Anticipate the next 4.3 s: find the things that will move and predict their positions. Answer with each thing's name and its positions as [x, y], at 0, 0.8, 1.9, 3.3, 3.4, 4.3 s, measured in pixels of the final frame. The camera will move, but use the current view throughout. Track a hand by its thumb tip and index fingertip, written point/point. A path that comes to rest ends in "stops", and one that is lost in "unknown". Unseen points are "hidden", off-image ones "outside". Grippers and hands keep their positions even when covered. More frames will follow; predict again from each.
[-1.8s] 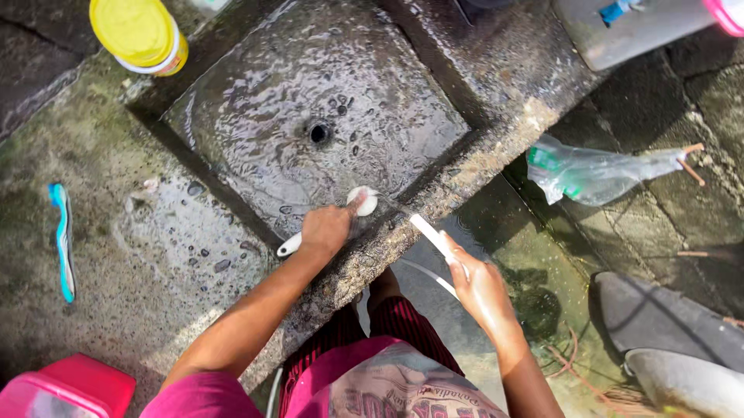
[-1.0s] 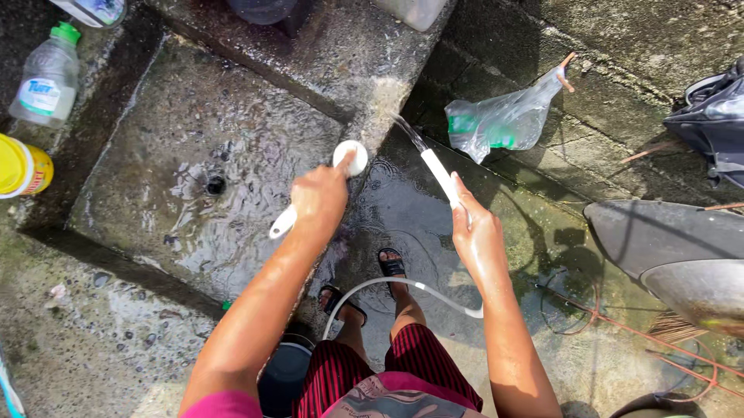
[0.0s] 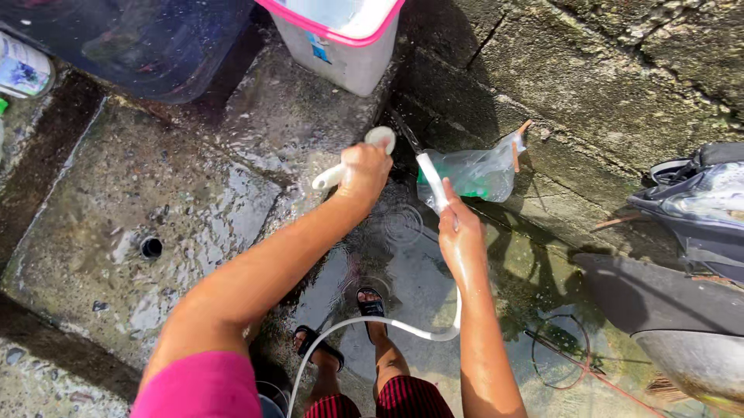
white long-handled scrub brush: [355, 160] [366, 117] [338, 164] outside outside outside
long white water hose: [432, 181] [454, 178] [413, 253] outside outside outside
left hand: [370, 161]/[378, 146] [383, 112]/[380, 106] [336, 189]/[342, 181] outside outside outside
right hand: [447, 210]/[448, 181] [463, 213]/[467, 190] [432, 281]/[428, 251] outside outside outside

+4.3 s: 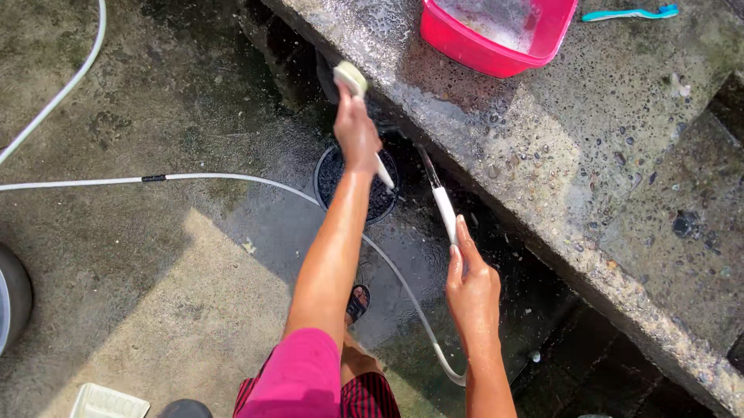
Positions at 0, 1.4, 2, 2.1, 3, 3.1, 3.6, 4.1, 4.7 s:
white long-handled scrub brush: [363, 120] outside outside outside outside outside outside outside outside
long white water hose: [446, 214] [203, 2] outside outside outside outside outside outside outside
left hand: [365, 97]/[354, 84] outside outside outside outside outside outside outside outside
right hand: [453, 248]/[460, 216] [204, 29]/[216, 2] outside outside outside outside outside outside outside

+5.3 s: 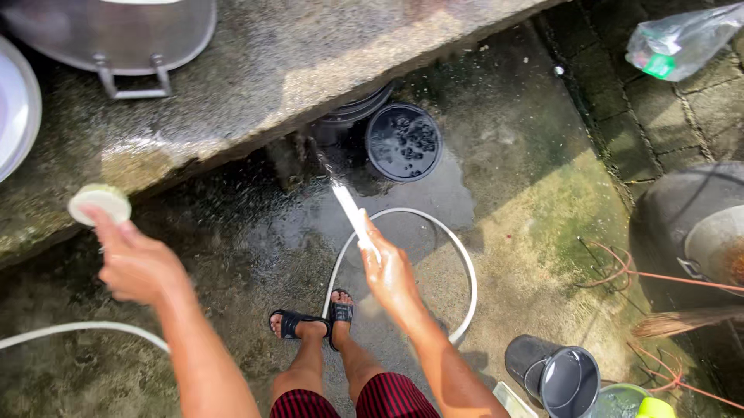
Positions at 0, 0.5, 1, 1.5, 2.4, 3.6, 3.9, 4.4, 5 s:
white long-handled scrub brush: [116, 226] [19, 308] [31, 261] outside outside outside outside outside outside
long white water hose: [351, 214] [271, 248] [166, 278] [4, 401] outside outside outside outside outside
left hand: [145, 215]/[120, 204] [68, 262]/[35, 240] [53, 224]/[44, 218] outside outside outside outside outside outside
right hand: [365, 246]/[365, 211] [301, 275]/[287, 241] [200, 306]/[179, 270] outside/[19, 388] outside outside outside outside outside

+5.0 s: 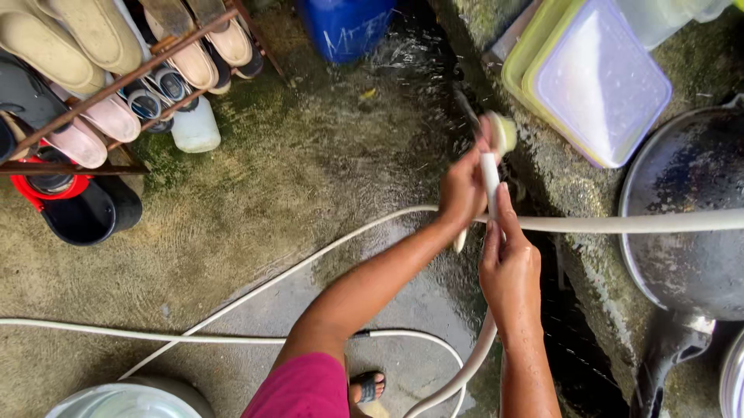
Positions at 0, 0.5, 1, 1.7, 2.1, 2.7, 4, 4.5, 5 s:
white long-handled scrub brush: [486, 168] [466, 120] [439, 81] outside outside [499, 181] [593, 361] [583, 366] [523, 361]
long white water hose: [491, 182] [492, 137] [491, 97] [403, 6] [429, 28] [501, 222] outside outside outside
left hand: [483, 133]/[475, 105] [467, 93]/[455, 60] [445, 46]/[427, 20] outside outside [491, 160]/[489, 116] [596, 358]/[623, 389] [577, 365]/[613, 396] [500, 363]/[545, 344]
right hand: [495, 222]/[504, 181] [499, 182]/[506, 135] [499, 144]/[506, 97] [405, 59]/[418, 12] [425, 80]/[444, 33] [474, 258]/[509, 230] outside outside outside

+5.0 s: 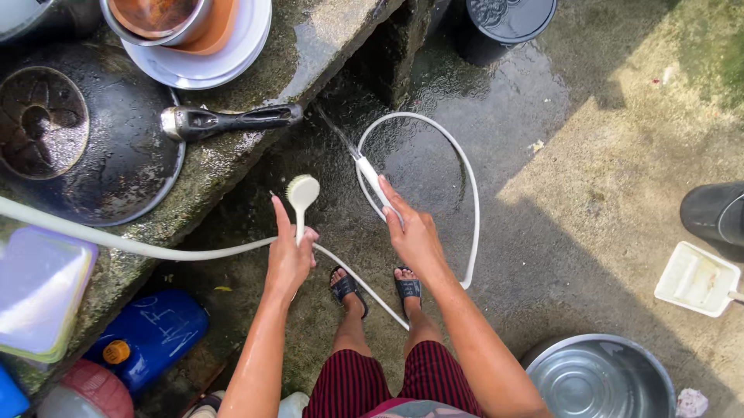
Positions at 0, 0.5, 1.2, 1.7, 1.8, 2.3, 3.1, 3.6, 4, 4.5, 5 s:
white long-handled scrub brush: [301, 215] [273, 208] [317, 108] [373, 50] [388, 38] outside hidden hidden hidden hidden hidden
long white water hose: [373, 182] [341, 212] [387, 152] [425, 111] [433, 106] [472, 90] [504, 227] outside outside outside outside
left hand: [305, 239]/[279, 204] [277, 237]/[263, 204] [325, 127]/[320, 135] [370, 83]/[366, 96] [380, 78]/[377, 93] outside [517, 234]/[523, 196] outside outside outside outside
right hand: [387, 212]/[383, 178] [352, 240]/[355, 208] [395, 178]/[400, 162] [434, 136]/[436, 126] [442, 133]/[442, 124] [478, 118]/[477, 110] [488, 247]/[492, 237] outside outside outside outside

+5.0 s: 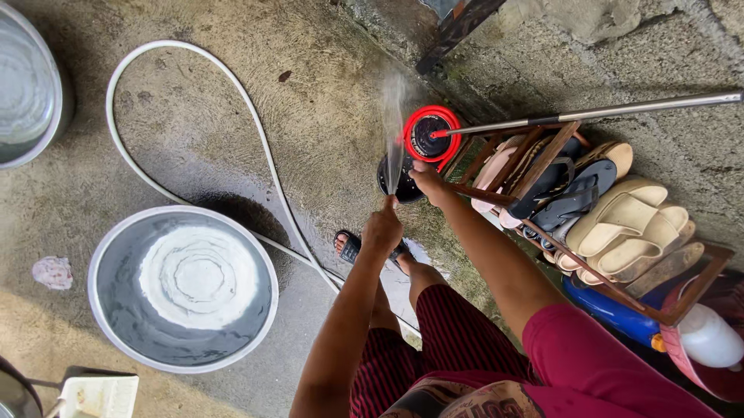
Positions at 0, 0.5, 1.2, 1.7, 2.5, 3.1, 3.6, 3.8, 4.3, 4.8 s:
long white water hose: [389, 209] [391, 166] [413, 136] [394, 101] [349, 128] [298, 118] [241, 39] [210, 39] [132, 125] [68, 200]
spin mop with metal handle: [558, 118] [572, 116] [586, 93] [577, 101] [577, 101] [577, 101] [577, 101] [577, 101] hidden hidden
left hand: [388, 213]/[388, 196] [396, 174]/[390, 159] [424, 134]/[409, 124] [399, 93]/[388, 87] [276, 108]/[283, 105] [241, 96]/[241, 85] [197, 49]/[194, 42] [156, 69]/[160, 67] [81, 184]/[85, 182] [49, 279]/[49, 278]
right hand: [409, 168]/[410, 157] [645, 99]/[661, 111] [640, 83]/[679, 78] [487, 123]/[476, 130] [428, 54]/[427, 84] outside/[368, 26] outside outside [150, 10]/outside [52, 84]/[62, 77]

